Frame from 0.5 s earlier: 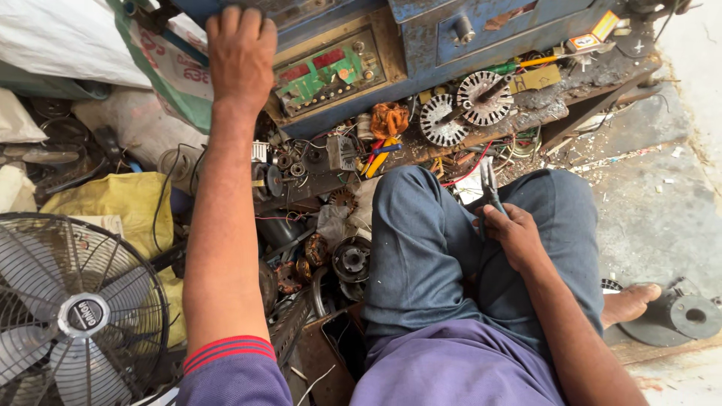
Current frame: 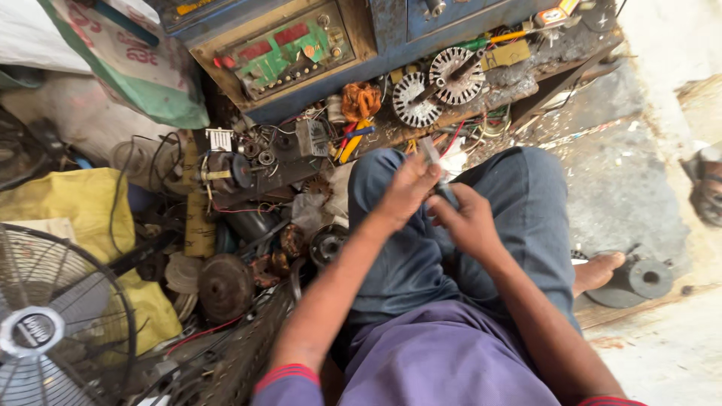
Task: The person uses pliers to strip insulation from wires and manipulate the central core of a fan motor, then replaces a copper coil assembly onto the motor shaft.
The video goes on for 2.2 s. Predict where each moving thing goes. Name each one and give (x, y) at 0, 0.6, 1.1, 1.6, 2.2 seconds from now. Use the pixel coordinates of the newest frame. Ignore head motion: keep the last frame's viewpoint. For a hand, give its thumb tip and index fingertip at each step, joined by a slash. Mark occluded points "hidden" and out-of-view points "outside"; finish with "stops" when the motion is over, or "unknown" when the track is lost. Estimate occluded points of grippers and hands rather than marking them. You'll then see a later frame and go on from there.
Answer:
long-nose pliers with blue-green handles: (438, 176) (388, 167) (397, 161) (401, 164) (396, 177)
left hand: (429, 163)/(433, 149) (384, 155)/(400, 135) (396, 154)/(410, 134) (381, 134)/(416, 139) (368, 155)/(413, 139)
right hand: (432, 204)/(435, 198) (463, 254)/(483, 216) (446, 259)/(472, 215) (448, 253)/(483, 208) (396, 213)/(411, 179)

